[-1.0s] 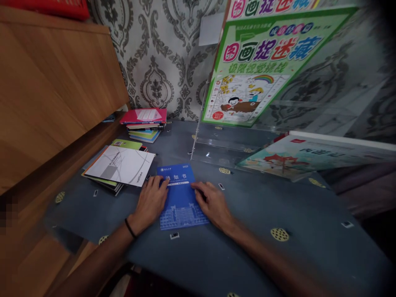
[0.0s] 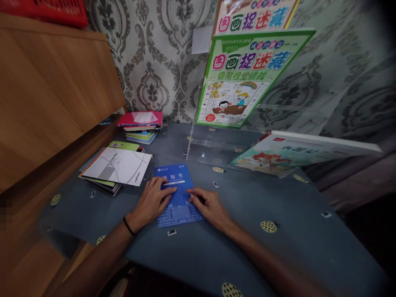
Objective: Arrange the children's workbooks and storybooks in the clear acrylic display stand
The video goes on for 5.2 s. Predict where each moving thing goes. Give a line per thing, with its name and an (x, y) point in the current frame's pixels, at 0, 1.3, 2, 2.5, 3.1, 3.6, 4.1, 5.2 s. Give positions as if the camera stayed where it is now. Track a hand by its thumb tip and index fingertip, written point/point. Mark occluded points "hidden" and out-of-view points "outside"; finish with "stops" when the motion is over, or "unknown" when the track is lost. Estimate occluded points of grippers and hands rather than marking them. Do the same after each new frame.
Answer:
blue notice booklet: (176, 194) (174, 194) (175, 194) (175, 194) (173, 193) (177, 193) (176, 192) (187, 178)
left hand: (169, 194)/(177, 189) (161, 186)/(163, 176) (165, 202)/(171, 194) (162, 187)/(165, 179) (166, 188)/(167, 181) (161, 184)/(162, 179) (161, 184)/(160, 182) unknown
right hand: (191, 196)/(184, 194) (189, 198)/(180, 191) (188, 199)/(180, 190) (189, 198)/(182, 191) (190, 201)/(182, 193) (192, 247)/(183, 233) (194, 217)/(188, 206) (209, 166)/(209, 181)

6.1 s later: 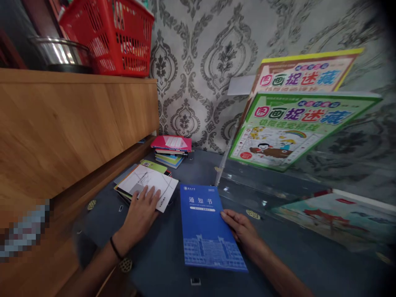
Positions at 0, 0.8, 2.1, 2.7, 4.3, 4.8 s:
blue notice booklet: (207, 224) (208, 224) hidden (202, 192) hidden (210, 201)
white Vatti manual: (148, 185) (135, 148) (185, 213) (192, 224) (234, 252) (219, 249)
black book with orange edge: hidden (137, 154) (170, 181) (173, 186) (185, 215) (182, 207)
left hand: (157, 209)/(163, 193) (128, 156)/(131, 156) (172, 237)/(185, 234) (177, 254)/(192, 253) unknown

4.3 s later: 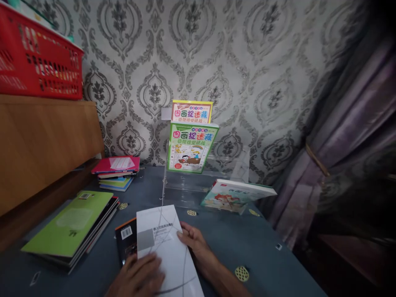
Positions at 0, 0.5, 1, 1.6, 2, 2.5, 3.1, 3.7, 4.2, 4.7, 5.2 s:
white Vatti manual: (168, 254) (162, 259) (163, 250) (156, 263) (159, 266) (157, 267) (154, 261) (160, 267) (159, 268) (156, 255) (159, 263)
right hand: (177, 233)/(172, 226) (172, 245)/(166, 240) (174, 242)/(169, 230) (157, 246)/(153, 230) (168, 248)/(166, 229) (171, 296)/(169, 256) outside/(166, 256) outside/(138, 238) (155, 261)/(161, 226) (174, 237)/(172, 227) (170, 241)/(169, 245)

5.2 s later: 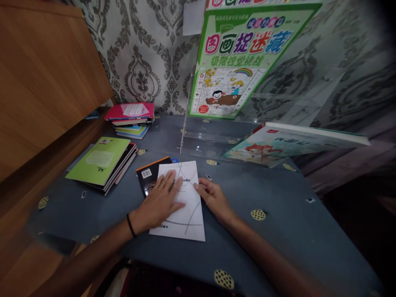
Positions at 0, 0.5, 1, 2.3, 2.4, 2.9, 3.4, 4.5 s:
white Vatti manual: (179, 198) (183, 186) outside (245, 48) (237, 58) (230, 70) (226, 76) (224, 79)
left hand: (183, 203)/(183, 179) (162, 177)/(161, 163) (201, 39)/(208, 41) (201, 75)/(196, 80) (200, 81)/(195, 85) (194, 86)/(193, 90) (194, 89)/(191, 93) (193, 84)/(191, 91)
right hand: (191, 184)/(189, 186) (204, 172)/(198, 178) outside/(337, 8) (281, 46)/(272, 58) (273, 54)/(268, 64) (257, 75)/(255, 83) (256, 82)/(251, 91) (254, 86)/(246, 92)

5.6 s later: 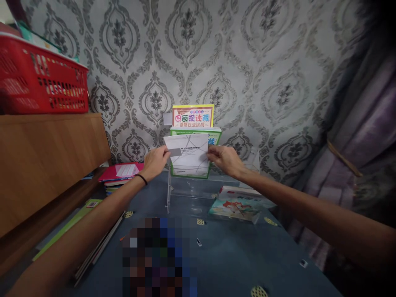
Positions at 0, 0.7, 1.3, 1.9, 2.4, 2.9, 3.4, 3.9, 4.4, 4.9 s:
lime green workbook: (68, 224) (68, 224) (68, 224) (68, 224) (68, 224) (68, 224) (74, 231) (82, 227) (81, 219) (81, 202)
left hand: (168, 153)/(168, 155) (170, 153)/(169, 155) (172, 157)/(169, 153) (172, 158)/(173, 155) (172, 159)/(174, 157) (164, 185)/(166, 177) (106, 219)/(101, 213) (84, 223)/(67, 232) (75, 211)/(72, 207) (72, 201)/(77, 196)
right hand: (209, 156)/(206, 158) (208, 161)/(206, 165) (208, 159)/(210, 163) (207, 158)/(210, 155) (208, 158)/(209, 155) (210, 161)/(214, 154) (160, 259)/(148, 259) (140, 258)/(132, 263) (143, 254)/(137, 256) (143, 247)/(141, 247)

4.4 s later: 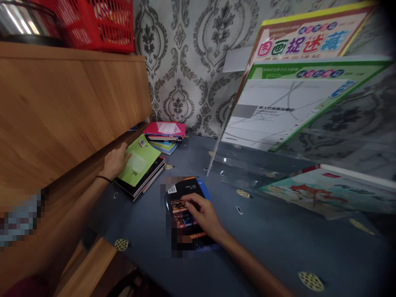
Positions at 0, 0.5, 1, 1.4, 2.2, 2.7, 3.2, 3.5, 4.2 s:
lime green workbook: (137, 160) (141, 143) (144, 136) (142, 144) (137, 169) (132, 168) (133, 166) (131, 168) (130, 168)
left hand: (130, 154)/(127, 150) (130, 144)/(132, 140) (131, 140)/(134, 135) (133, 143)/(135, 139) (129, 161)/(128, 162) (126, 184)/(133, 159) (124, 189)/(131, 164) (124, 190)/(131, 164) (124, 170)/(120, 173)
right hand: (186, 202)/(180, 201) (188, 197)/(184, 196) (187, 186)/(182, 188) (184, 182)/(177, 184) (151, 180)/(150, 173) (162, 163)/(161, 156) (162, 157)/(159, 155) (162, 158)/(158, 155) (142, 186)/(146, 187)

